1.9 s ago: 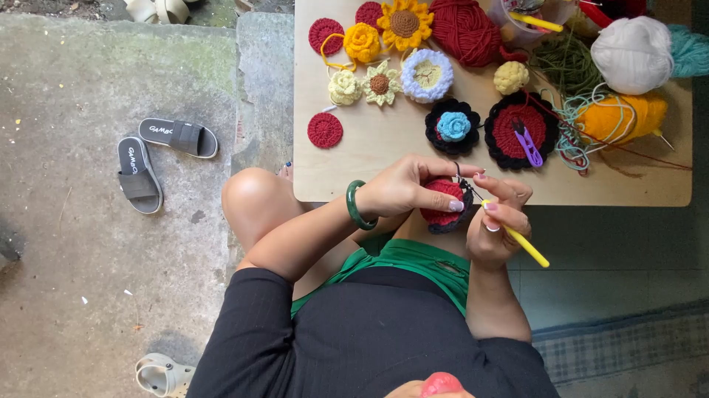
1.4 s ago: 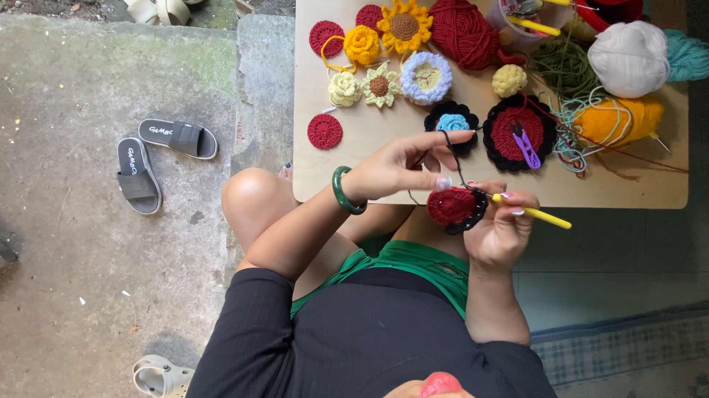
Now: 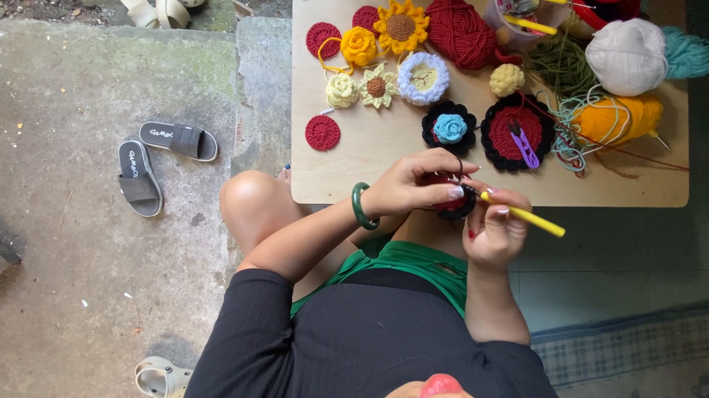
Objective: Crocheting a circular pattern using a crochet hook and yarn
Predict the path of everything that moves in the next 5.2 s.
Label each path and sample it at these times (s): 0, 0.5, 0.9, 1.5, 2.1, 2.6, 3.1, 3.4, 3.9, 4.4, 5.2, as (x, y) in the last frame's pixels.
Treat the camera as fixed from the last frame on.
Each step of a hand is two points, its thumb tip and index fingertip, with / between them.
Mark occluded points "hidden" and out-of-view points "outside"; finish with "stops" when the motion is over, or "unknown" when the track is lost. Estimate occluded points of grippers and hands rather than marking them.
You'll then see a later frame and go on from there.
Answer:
yellow-handled crochet hook: (512, 209) (493, 213) (511, 213) (517, 214) (522, 217) (507, 215) (486, 225) (511, 220) (524, 215) (529, 206) (513, 211)
red crochet circle with partial black edging: (452, 198) (449, 203) (446, 197) (443, 197) (440, 198) (453, 204) (451, 211) (447, 203) (440, 200) (435, 209) (465, 200)
left hand: (459, 192)/(473, 168) (459, 193)/(469, 156) (458, 188)/(464, 150) (455, 192)/(465, 153) (454, 195)/(465, 157) (460, 199)/(473, 164) (465, 203)/(474, 164) (457, 195)/(466, 154) (455, 194)/(470, 157) (450, 211)/(477, 174) (463, 209)/(475, 149)
right hand: (509, 208)/(495, 196) (487, 215)/(488, 205) (507, 214)/(504, 205) (509, 212)/(504, 210) (514, 217)/(508, 215) (503, 214)/(495, 208) (466, 212)/(473, 218) (501, 223)/(498, 213) (519, 217)/(511, 210) (532, 208)/(517, 207) (508, 210)/(508, 205)

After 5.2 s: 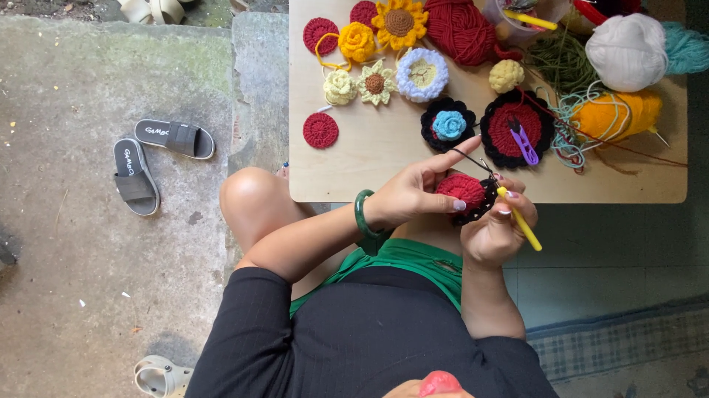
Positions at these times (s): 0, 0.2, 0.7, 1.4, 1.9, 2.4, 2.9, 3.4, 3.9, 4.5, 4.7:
yellow-handled crochet hook: (513, 209) (509, 204) (505, 210) (523, 213) (490, 221) (519, 221) (500, 218) (522, 221) (495, 217) (529, 200) (530, 200)
red crochet circle with partial black edging: (464, 198) (461, 196) (454, 198) (433, 205) (439, 201) (430, 205) (434, 204) (428, 210) (438, 203) (451, 198) (444, 195)
left hand: (463, 208)/(474, 146) (463, 202)/(470, 137) (463, 195)/(470, 138) (459, 208)/(471, 139) (463, 195)/(472, 134) (452, 203)/(472, 135) (456, 201)/(471, 158) (449, 202)/(477, 144) (456, 204)/(479, 158) (461, 197)/(473, 156) (454, 193)/(469, 156)
right hand: (508, 208)/(508, 203) (507, 204)/(506, 197) (499, 207)/(496, 203) (517, 216)/(514, 213) (478, 219)/(465, 213) (502, 219)/(505, 214) (516, 227)/(489, 218) (510, 222)/(511, 217) (486, 216)/(477, 210) (529, 200)/(522, 195) (526, 199)/(513, 193)

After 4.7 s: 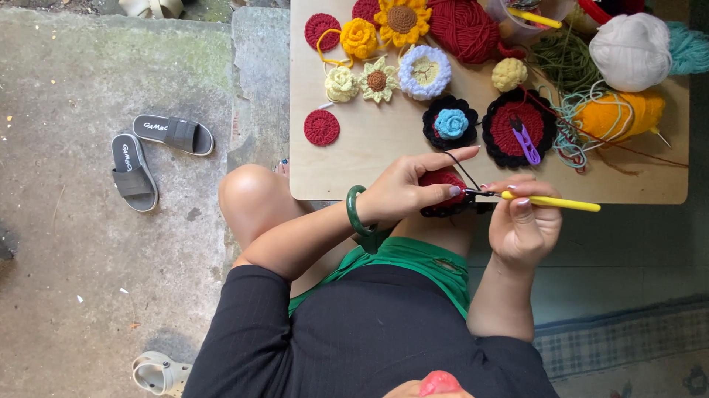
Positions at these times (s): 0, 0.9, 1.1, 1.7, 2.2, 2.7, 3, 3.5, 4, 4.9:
yellow-handled crochet hook: (532, 199) (497, 224) (523, 229) (524, 216) (511, 215) (513, 218) (520, 222) (526, 223) (521, 215) (528, 207)
red crochet circle with partial black edging: (445, 193) (458, 202) (450, 201) (449, 195) (447, 193) (449, 199) (443, 194) (437, 201) (447, 199) (448, 203)
left hand: (455, 191)/(472, 155) (463, 199)/(471, 145) (456, 204)/(470, 146) (464, 201)/(481, 163) (462, 195)/(475, 163) (462, 201)/(475, 152) (457, 199)/(474, 153) (450, 201)/(474, 167) (457, 203)/(480, 171) (460, 200)/(479, 175)
right hand: (528, 198)/(515, 192) (480, 216)/(483, 211) (500, 222)/(494, 218) (513, 215)/(510, 211) (497, 212)/(487, 208) (499, 217)/(496, 216) (506, 221)/(507, 219) (514, 226)/(512, 225) (518, 216)/(514, 212) (530, 209)/(518, 205)

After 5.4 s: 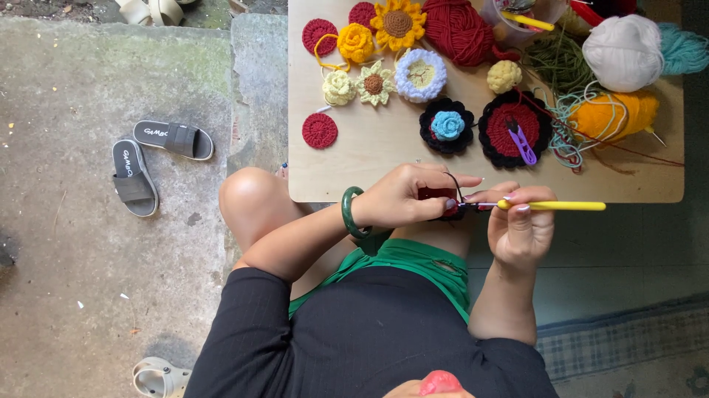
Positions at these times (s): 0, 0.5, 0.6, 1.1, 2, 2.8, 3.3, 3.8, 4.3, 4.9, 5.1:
yellow-handled crochet hook: (533, 206) (481, 228) (486, 232) (534, 209) (542, 201) (494, 234) (504, 215) (517, 217) (521, 225) (527, 224) (529, 222)
red crochet circle with partial black edging: (441, 203) (452, 204) (452, 212) (447, 195) (466, 188) (445, 206) (452, 202) (444, 192) (438, 195) stops
left hand: (450, 201)/(469, 194) (463, 197)/(472, 156) (462, 205)/(483, 166) (450, 194)/(475, 177) (456, 201)/(468, 180) (468, 205)/(488, 161) (468, 201)/(478, 149) (461, 195)/(466, 143) (456, 203)/(469, 153) (456, 207)/(474, 158) (457, 204)/(475, 156)
right hand: (527, 206)/(508, 204) (462, 215)/(462, 213) (470, 219)/(470, 221) (534, 209)/(509, 204) (541, 205)/(530, 200) (485, 227)/(476, 222) (490, 213)/(488, 206) (507, 216)/(506, 209) (506, 221)/(505, 221) (514, 223)/(514, 223) (519, 221)/(519, 221)

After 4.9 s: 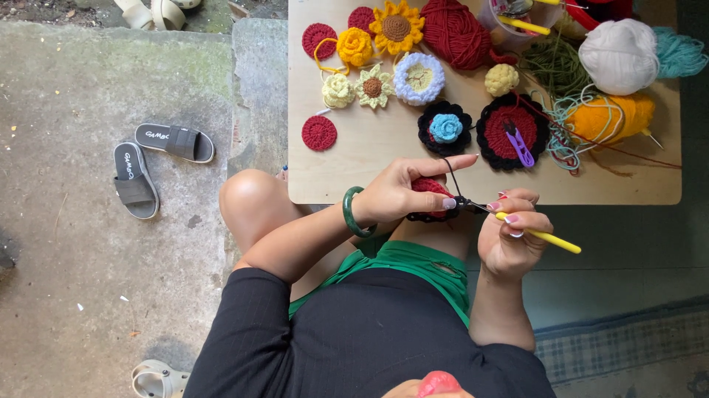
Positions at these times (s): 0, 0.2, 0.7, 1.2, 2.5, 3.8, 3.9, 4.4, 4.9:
yellow-handled crochet hook: (524, 226) (526, 223) (507, 223) (488, 236) (515, 207) (495, 190) (474, 203) (506, 181) (504, 179)
red crochet circle with partial black edging: (433, 200) (435, 199) (446, 206) (447, 216) (437, 207) (435, 185) (429, 181) (453, 184) (449, 180)
left hand: (454, 209)/(470, 160) (454, 205)/(471, 159) (460, 203)/(476, 159) (467, 214)/(479, 176) (454, 218)/(473, 190) (442, 176)/(456, 155) (443, 177)/(446, 168) (456, 184)/(462, 140) (455, 186)/(461, 150)
right hand: (511, 224)/(511, 224) (517, 223)/(516, 223) (496, 218)/(493, 218) (474, 226)/(471, 227) (519, 207)/(511, 205) (490, 186)/(482, 179) (458, 188)/(450, 183) (510, 183)/(505, 177) (509, 182)/(504, 176)

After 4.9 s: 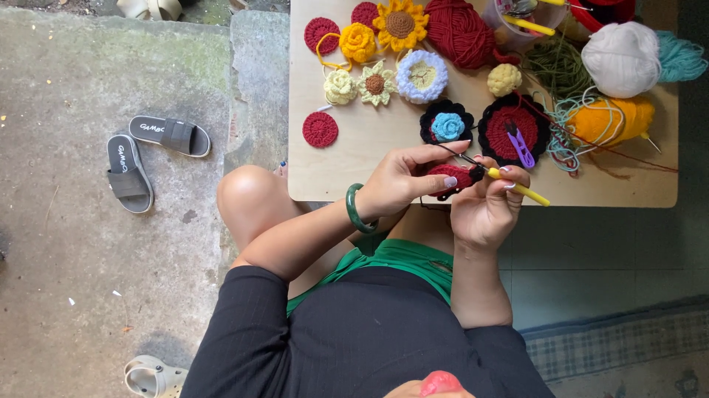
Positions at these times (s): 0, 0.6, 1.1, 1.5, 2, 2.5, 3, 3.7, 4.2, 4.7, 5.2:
yellow-handled crochet hook: (506, 180) (513, 191) (512, 212) (501, 225) (492, 222) (491, 222) (524, 203) (506, 218) (485, 224) (517, 224) (523, 216)
red crochet circle with partial black edging: (452, 180) (443, 182) (439, 181) (438, 182) (443, 180) (451, 201) (448, 190) (451, 204) (445, 197) stops
left hand: (459, 187)/(465, 150) (449, 181)/(458, 156) (447, 179)/(458, 154) (449, 179)/(458, 151) (449, 172)/(455, 150) (457, 194)/(468, 153) (448, 181)/(466, 151) (464, 209)/(479, 177) (468, 188)/(476, 160) (458, 200)/(472, 152) (450, 193)/(470, 157)
right hand: (511, 183)/(506, 177) (513, 193)/(499, 185) (496, 215)/(487, 206) (478, 223)/(476, 210) (472, 214)/(472, 202) (473, 213)/(472, 208) (523, 205)/(507, 197) (492, 221)/(483, 209) (472, 217)/(468, 214) (505, 227)/(502, 219) (519, 221)/(512, 216)

